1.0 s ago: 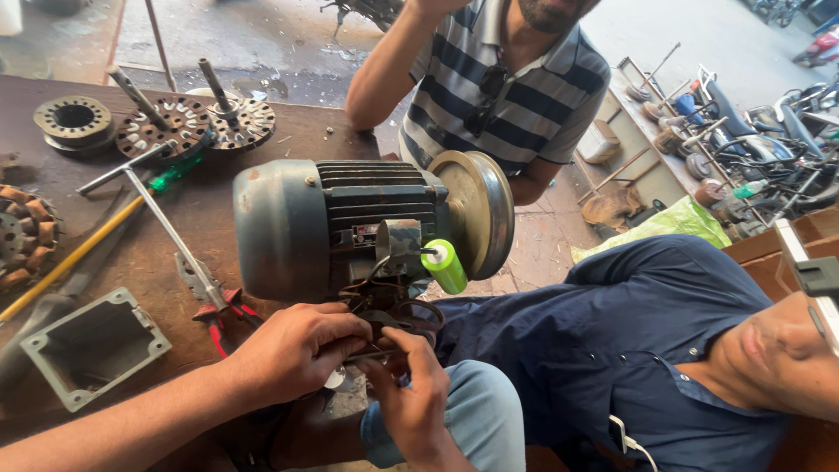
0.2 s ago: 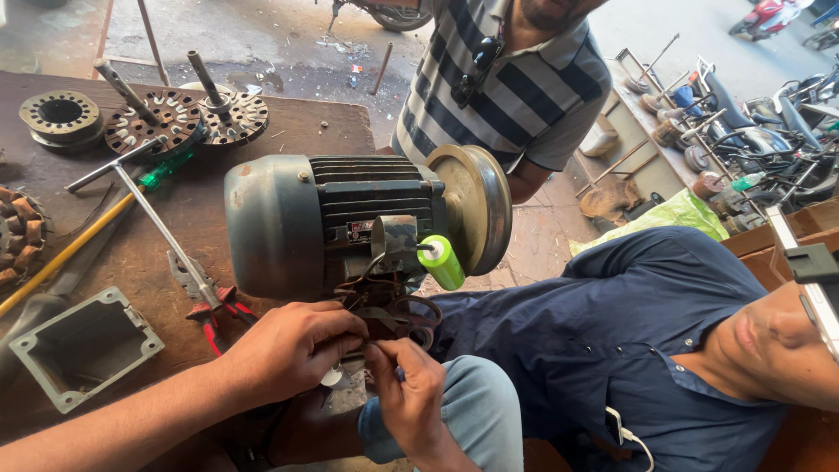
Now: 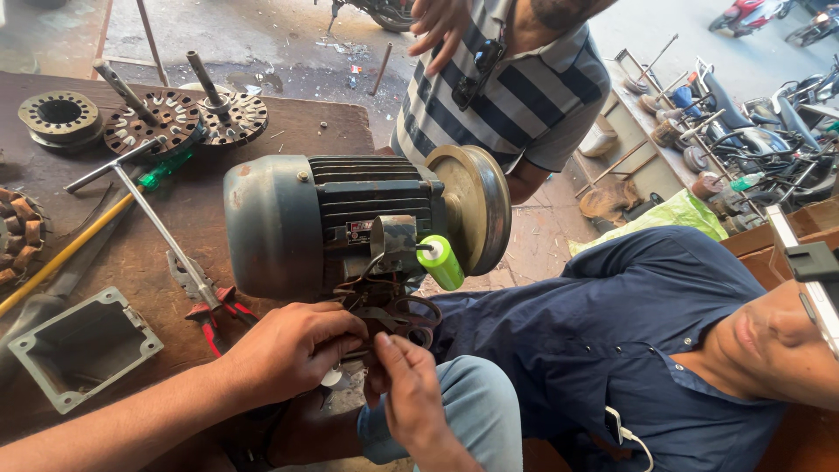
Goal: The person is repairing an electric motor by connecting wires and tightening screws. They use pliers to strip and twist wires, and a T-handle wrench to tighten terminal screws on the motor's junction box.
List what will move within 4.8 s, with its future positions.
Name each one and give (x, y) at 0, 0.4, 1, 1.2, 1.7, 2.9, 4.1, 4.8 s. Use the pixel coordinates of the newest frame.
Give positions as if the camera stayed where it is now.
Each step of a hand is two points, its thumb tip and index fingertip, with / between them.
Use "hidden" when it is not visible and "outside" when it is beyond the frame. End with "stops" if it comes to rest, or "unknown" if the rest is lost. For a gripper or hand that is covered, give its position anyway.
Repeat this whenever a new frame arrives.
red and white motor lead wires: (351, 336) (351, 333) (349, 333) (351, 334) (347, 335) (342, 330) (330, 342) (330, 342)
left hand: (354, 348)/(359, 336) (355, 346)/(361, 335) (352, 349)/(357, 334) (354, 347)/(359, 334) (352, 348)/(360, 334) (354, 351)/(363, 332) (151, 278)/(155, 235) (246, 356)/(251, 311)
right hand: (382, 335)/(373, 360) (365, 351)/(375, 332) (386, 342)/(380, 342) (367, 350)/(376, 337) (378, 350)/(374, 337) (413, 327)/(378, 359) (405, 340)/(396, 333) (345, 406)/(340, 398)

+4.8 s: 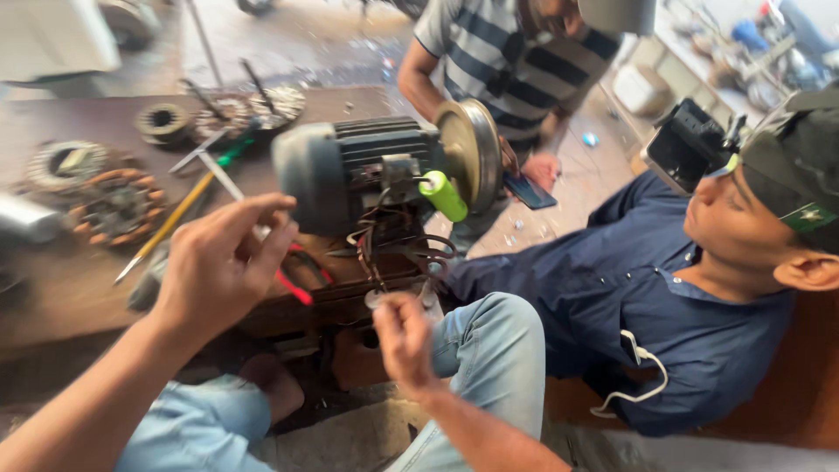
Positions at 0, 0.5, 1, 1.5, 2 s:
left hand: (291, 229)/(291, 202) (345, 327)/(346, 321) (332, 364)/(333, 352) (321, 196)/(314, 186) (245, 193)/(248, 204)
right hand: (376, 307)/(373, 303) (322, 378)/(325, 377) (329, 375)/(330, 376) (324, 379)/(325, 377) (313, 392)/(315, 390)

